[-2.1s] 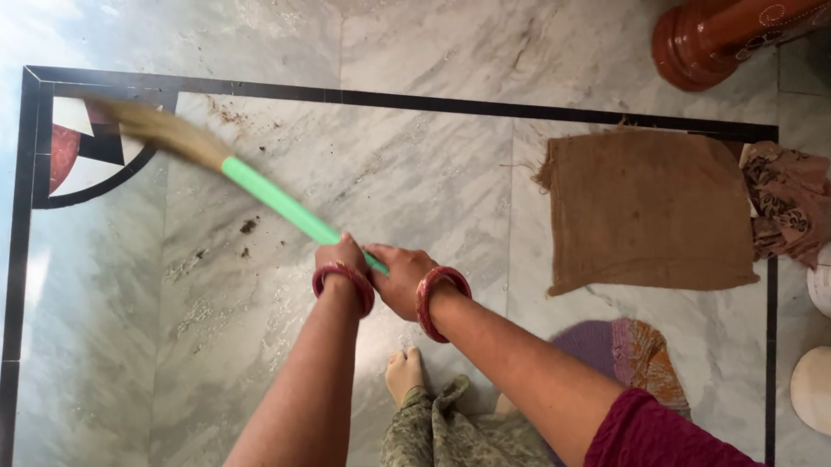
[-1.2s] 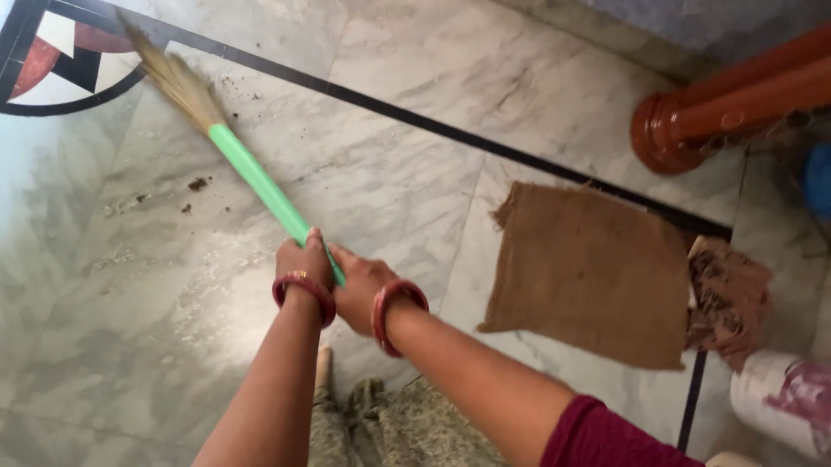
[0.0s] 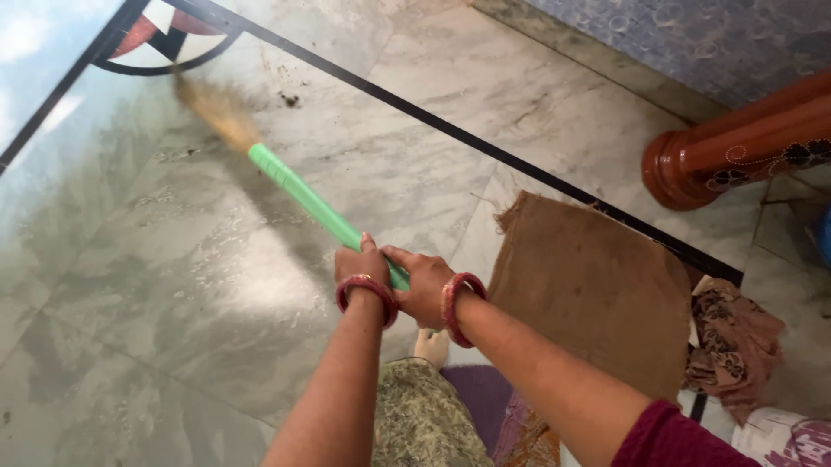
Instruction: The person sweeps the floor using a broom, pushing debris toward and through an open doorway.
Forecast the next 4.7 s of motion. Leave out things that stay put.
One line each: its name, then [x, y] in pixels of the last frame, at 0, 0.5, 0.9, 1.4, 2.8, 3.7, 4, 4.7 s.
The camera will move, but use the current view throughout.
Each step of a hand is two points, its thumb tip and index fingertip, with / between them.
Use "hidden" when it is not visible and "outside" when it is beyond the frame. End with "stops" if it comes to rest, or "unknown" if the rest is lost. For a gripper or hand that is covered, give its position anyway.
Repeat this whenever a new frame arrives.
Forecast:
grass broom with green handle: [273, 167] [248, 324] [329, 280] [414, 136] [462, 129] [504, 220] [515, 133] [400, 287]
left hand: [364, 234]/[368, 254] [368, 326]/[387, 334] [450, 295]/[412, 307] [474, 207]/[444, 193] [517, 184]/[509, 192] [624, 270]/[596, 228] [569, 201]/[553, 204] [495, 293]/[497, 297]
right hand: [382, 295]/[384, 251] [420, 379]/[397, 334] [476, 331]/[457, 297] [496, 239]/[482, 210] [546, 220]/[538, 195] [665, 268]/[632, 243] [603, 243]/[591, 206] [536, 327]/[512, 293]

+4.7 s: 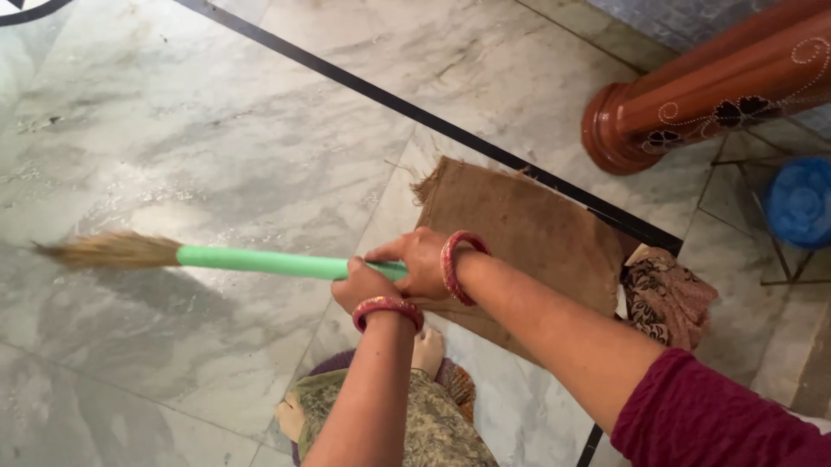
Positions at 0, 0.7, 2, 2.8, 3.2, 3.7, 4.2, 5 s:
grass broom with green handle: [214, 257] [290, 85] [7, 228] [75, 107] outside outside [21, 54] outside
left hand: [355, 259]/[365, 263] [378, 173]/[373, 186] [195, 281]/[218, 292] [230, 243]/[209, 228] [120, 301]/[143, 313] [120, 273]/[102, 272] [132, 205]/[122, 190] [39, 256]/[49, 262]
right hand: [386, 295]/[368, 257] [369, 215]/[373, 190] [195, 336]/[200, 287] [202, 275]/[202, 239] [90, 354]/[87, 312] [70, 299]/[98, 278] [99, 229]/[117, 210] [13, 280]/[28, 253]

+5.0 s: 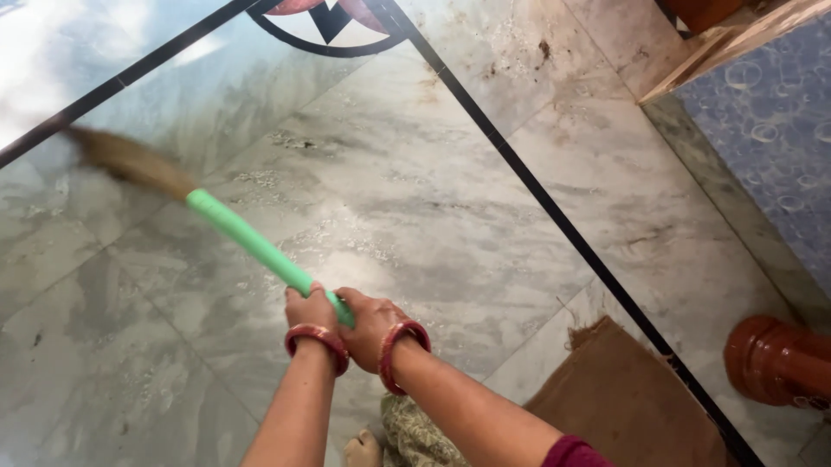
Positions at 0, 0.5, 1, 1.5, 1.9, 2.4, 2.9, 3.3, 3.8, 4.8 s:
grass broom with green handle: [212, 210] [392, 107] [230, 90] [100, 95] [327, 38] outside outside outside outside outside
left hand: [315, 282]/[308, 281] [418, 240]/[390, 218] [325, 226]/[298, 215] [222, 192]/[208, 195] [337, 170]/[318, 142] [240, 140]/[210, 128] [157, 82]/[154, 93] [242, 23]/[227, 22] [316, 33]/[313, 4] outside
right hand: [338, 327]/[337, 295] [408, 277]/[425, 261] [335, 278]/[343, 237] [225, 228]/[236, 206] [287, 182]/[318, 176] [224, 179]/[248, 145] [150, 101]/[157, 83] [203, 3]/[224, 20] [263, 31]/[280, 41] outside

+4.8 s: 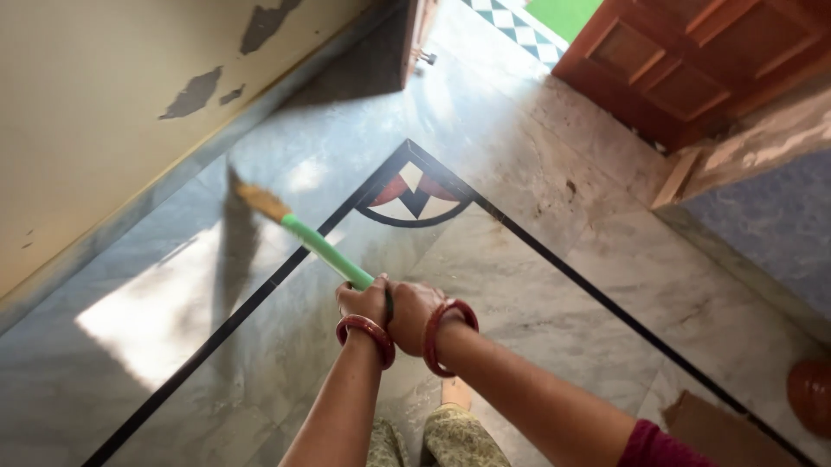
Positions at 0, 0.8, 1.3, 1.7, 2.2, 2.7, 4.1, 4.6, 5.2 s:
grass broom with green handle: [300, 230] outside [142, 261] [314, 146] [212, 174] [346, 29] [341, 68] [418, 159] [456, 270]
left hand: [383, 274]/[365, 280] [124, 365]/[139, 353] [264, 276]/[271, 265] [371, 209]/[377, 207] [342, 176]/[349, 185] [374, 98]/[383, 108] [374, 169]/[373, 178] [376, 260]/[382, 248] [392, 298]/[398, 300]
right hand: [393, 316]/[395, 304] [141, 402]/[154, 383] [261, 305]/[275, 290] [358, 247]/[374, 235] [351, 194]/[350, 183] [384, 114]/[393, 120] [338, 167]/[355, 176] [348, 262]/[365, 254] [383, 284]/[380, 276]

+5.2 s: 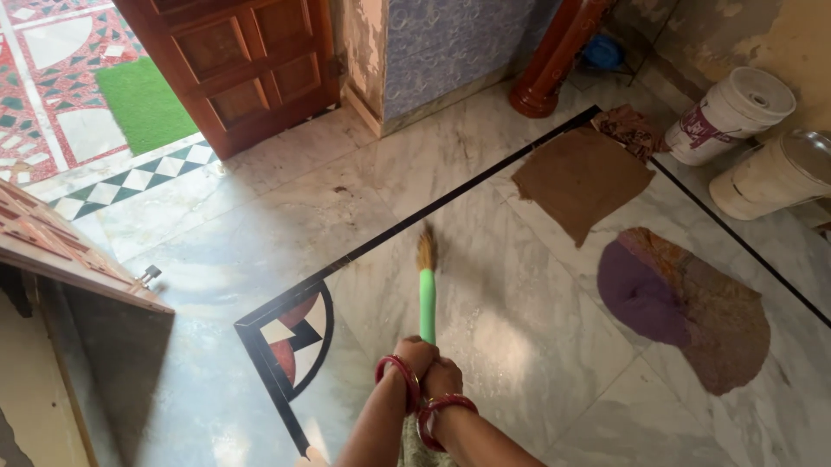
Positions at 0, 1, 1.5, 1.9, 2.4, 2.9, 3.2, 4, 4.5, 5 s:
grass broom with green handle: [427, 285] [263, 233] [346, 262] [307, 301] [235, 266] [287, 335] [233, 310] [362, 249] [366, 224] [354, 171]
left hand: [435, 351]/[434, 347] [295, 310]/[298, 305] [331, 339]/[334, 332] [275, 358]/[276, 363] [232, 346]/[244, 339] [237, 376]/[247, 374] [216, 357]/[218, 361] [352, 315]/[349, 297] [362, 279]/[358, 272] [384, 238]/[368, 231]
right hand: [428, 355]/[417, 357] [277, 308]/[277, 312] [314, 342]/[312, 339] [247, 362]/[232, 371] [206, 361]/[194, 369] [207, 389]/[195, 401] [177, 379]/[169, 387] [345, 315]/[339, 320] [355, 271]/[350, 277] [386, 234]/[380, 235]

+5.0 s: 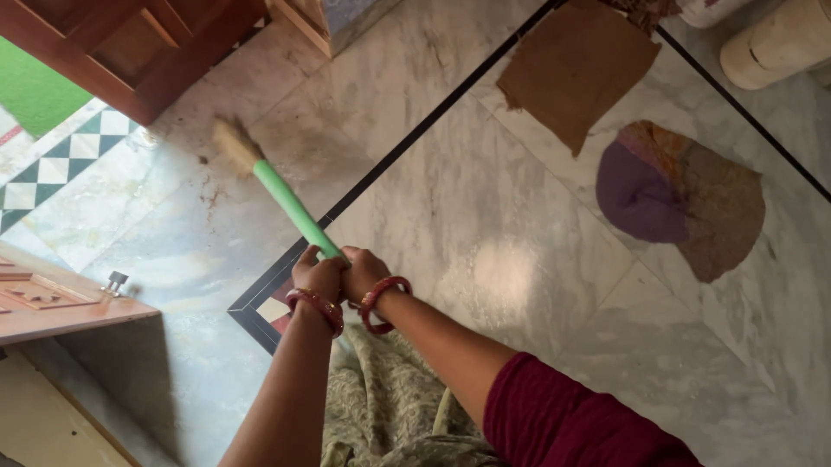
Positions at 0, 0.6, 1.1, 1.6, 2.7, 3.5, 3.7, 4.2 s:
grass broom with green handle: [274, 184] [428, 179] [308, 187] [271, 189] [292, 187] [415, 193] [347, 168] [295, 100]
left hand: [343, 263]/[319, 247] [413, 250]/[414, 234] [346, 262]/[350, 256] [339, 257]/[327, 247] [349, 273]/[333, 257] [402, 248]/[406, 239] [366, 234]/[363, 230] [341, 182]/[344, 184]
right hand: [344, 271]/[336, 268] [411, 253]/[402, 252] [338, 257]/[340, 264] [340, 262]/[337, 258] [344, 278]/[343, 268] [407, 255]/[397, 257] [365, 236]/[357, 239] [334, 191]/[335, 184]

